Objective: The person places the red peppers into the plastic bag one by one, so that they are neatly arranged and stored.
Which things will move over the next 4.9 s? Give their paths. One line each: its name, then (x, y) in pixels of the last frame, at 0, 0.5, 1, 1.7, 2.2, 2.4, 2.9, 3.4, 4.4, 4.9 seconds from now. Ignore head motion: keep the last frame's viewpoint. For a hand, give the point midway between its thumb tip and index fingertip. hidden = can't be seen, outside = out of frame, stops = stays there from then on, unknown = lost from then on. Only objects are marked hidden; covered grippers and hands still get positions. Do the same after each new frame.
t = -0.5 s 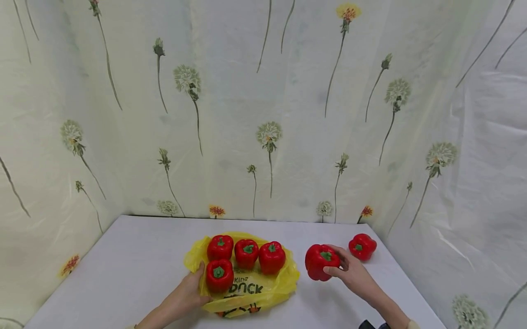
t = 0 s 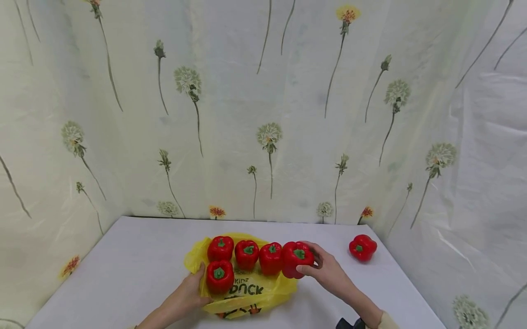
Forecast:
red bell pepper: (297, 260) (277, 265) (256, 268) (247, 276) (244, 279) stops
right hand: (306, 250) (286, 254) (267, 257) (257, 266) (255, 271) (254, 271) (254, 274) (263, 278) (292, 279) (311, 258)

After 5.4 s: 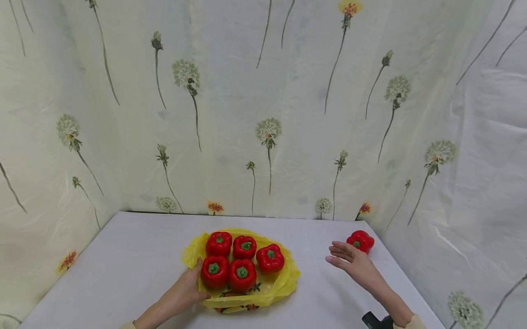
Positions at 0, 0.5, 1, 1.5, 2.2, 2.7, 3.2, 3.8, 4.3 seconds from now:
right hand: (336, 246) (354, 240) (363, 239) (368, 240) (365, 239) (366, 239) (368, 237) (369, 237) (372, 235)

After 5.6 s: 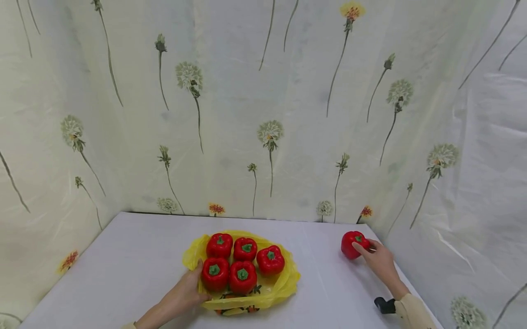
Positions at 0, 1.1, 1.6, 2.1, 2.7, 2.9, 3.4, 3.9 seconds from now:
red bell pepper: (355, 245) (317, 245) (299, 251) (286, 259) (276, 274) stops
right hand: (367, 240) (331, 236) (315, 242) (300, 249) (290, 264) stops

